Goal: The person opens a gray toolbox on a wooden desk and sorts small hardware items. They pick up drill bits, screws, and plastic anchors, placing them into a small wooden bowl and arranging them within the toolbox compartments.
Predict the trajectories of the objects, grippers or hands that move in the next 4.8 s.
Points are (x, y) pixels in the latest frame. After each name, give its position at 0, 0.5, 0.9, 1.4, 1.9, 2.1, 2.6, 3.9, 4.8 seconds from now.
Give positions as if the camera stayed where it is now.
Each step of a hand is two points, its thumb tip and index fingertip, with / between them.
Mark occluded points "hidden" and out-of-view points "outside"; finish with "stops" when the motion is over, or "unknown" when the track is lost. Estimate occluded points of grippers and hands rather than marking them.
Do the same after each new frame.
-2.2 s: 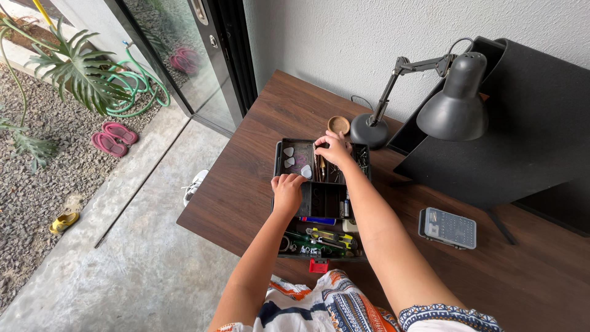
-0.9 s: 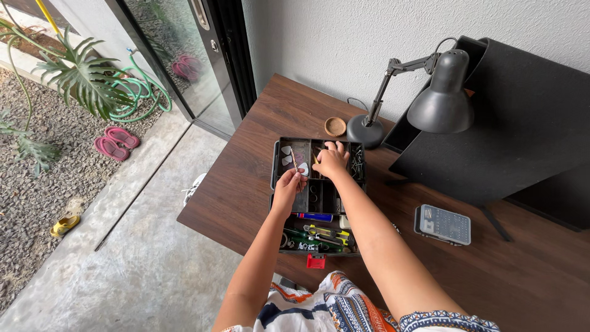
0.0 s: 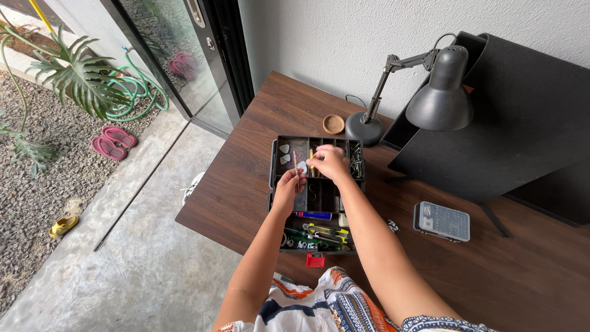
bunch of drill bits: (297, 167) (293, 174) stops
left hand: (297, 176)/(302, 171) (274, 168)/(295, 167) (267, 170)/(289, 168) (266, 170)/(289, 168) (268, 170)/(291, 167) (268, 170)/(290, 167) (270, 171)/(292, 168) (264, 170)/(292, 162) (261, 170)/(291, 162)
right hand: (306, 165)/(313, 164) (311, 162)/(317, 161) (313, 164)/(320, 161) (311, 166)/(321, 162) (311, 163)/(321, 159) (314, 166)/(322, 162) (314, 160)/(321, 160) (313, 160)/(318, 159) (312, 147)/(316, 147)

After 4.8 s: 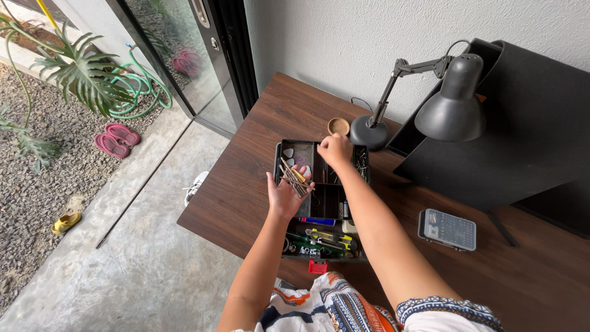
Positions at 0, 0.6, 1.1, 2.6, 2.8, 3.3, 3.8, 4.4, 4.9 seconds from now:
bunch of drill bits: (295, 179) (297, 178) (291, 183) (418, 249) (430, 237) (442, 235) (440, 243) stops
small clear-lidded plastic case: (448, 229) (448, 229) (448, 229) (461, 229) (500, 242) (506, 257) stops
left hand: (267, 174)/(297, 166) (270, 174)/(299, 164) (263, 180)/(291, 169) (422, 247)/(422, 242) (434, 240)/(433, 234) (435, 228)/(437, 228) (427, 231)/(430, 233) (423, 230)/(422, 222) (288, 167)/(292, 161)
right hand: (319, 150)/(322, 150) (325, 171)/(329, 168) (319, 174)/(321, 169) (459, 250)/(474, 217) (491, 252)/(523, 233) (444, 242)/(442, 233) (445, 249)/(452, 241) (440, 235)/(454, 225) (320, 184)/(321, 174)

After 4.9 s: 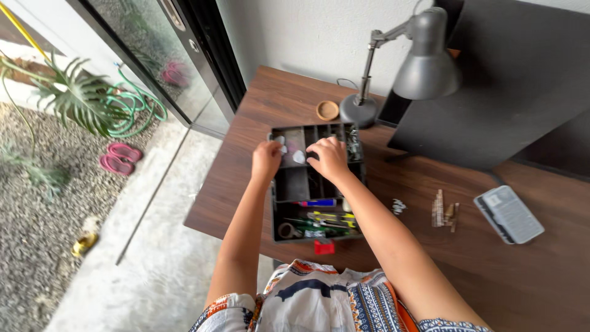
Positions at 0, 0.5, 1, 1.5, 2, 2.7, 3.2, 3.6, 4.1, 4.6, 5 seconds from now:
white guitar picks: (289, 151) (292, 143) (296, 135) (304, 141) (288, 140) (289, 147) (330, 153) (359, 181) (388, 182) (411, 182) (414, 182)
left hand: (277, 151)/(279, 144) (285, 150)/(283, 152) (291, 137)/(294, 135) (280, 132)/(281, 130) (282, 151)/(280, 139) (285, 148)/(282, 142) (293, 149)/(289, 143) (363, 185)/(365, 177) (397, 197)/(395, 191) (388, 179)/(386, 172) (341, 154)/(343, 148)
right hand: (309, 162)/(309, 153) (299, 162)/(300, 156) (300, 134)/(301, 132) (319, 134)/(311, 139) (303, 133)/(301, 133) (299, 128)/(303, 128) (339, 139)/(333, 141) (371, 169)/(364, 171) (408, 178)/(410, 173) (406, 183)/(408, 173) (389, 164)/(393, 152)

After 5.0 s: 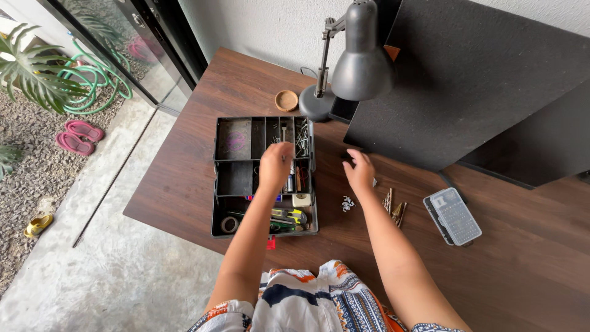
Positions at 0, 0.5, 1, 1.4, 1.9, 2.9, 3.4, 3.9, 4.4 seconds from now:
handful of small screws: (276, 141) (276, 141) (276, 141) (276, 141) (265, 139) (241, 134) (228, 134) (238, 136) (230, 132)
left hand: (289, 152)/(291, 145) (242, 137)/(243, 132) (247, 136)/(250, 130) (259, 133)/(265, 130) (224, 116)/(259, 108) (219, 118)/(258, 107) (208, 117)/(245, 102) (219, 118)/(257, 107) (211, 117)/(247, 104)
right hand: (344, 163)/(349, 151) (273, 151)/(270, 139) (282, 146)/(281, 145) (273, 135)/(277, 134) (276, 147)/(276, 137) (253, 136)/(252, 128) (279, 153)/(280, 147) (261, 133)/(264, 128) (282, 129)/(280, 125)

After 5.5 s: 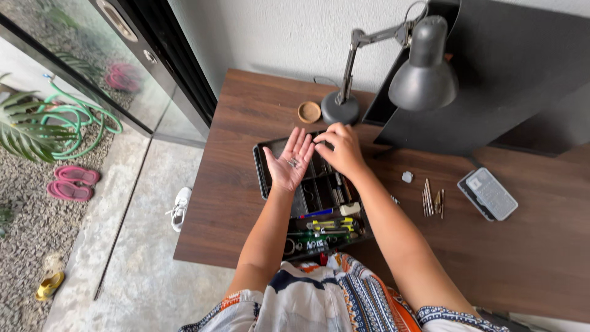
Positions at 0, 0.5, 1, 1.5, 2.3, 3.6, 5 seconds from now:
left hand: (261, 146)/(298, 128) (252, 151)/(285, 130) (258, 152)/(291, 133) (258, 147)/(293, 127) (262, 144)/(298, 126) (256, 149)/(290, 129) (258, 150)/(292, 129)
right hand: (317, 151)/(318, 144) (327, 166)/(325, 166) (313, 155)/(318, 151) (322, 153)/(322, 149) (300, 156)/(299, 150) (320, 168)/(316, 160) (321, 163)/(317, 153)

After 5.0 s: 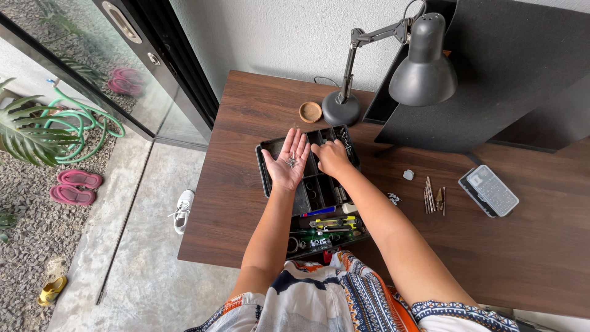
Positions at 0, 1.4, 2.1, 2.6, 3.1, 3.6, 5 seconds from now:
left hand: (260, 149)/(293, 129) (263, 147)/(294, 129) (272, 145)/(304, 129) (262, 145)/(292, 129) stops
right hand: (322, 162)/(318, 152) (324, 170)/(327, 161) (304, 156)/(305, 151) (325, 171)/(329, 165) (325, 172)/(326, 164) (323, 169)/(325, 160) (328, 167)/(327, 169)

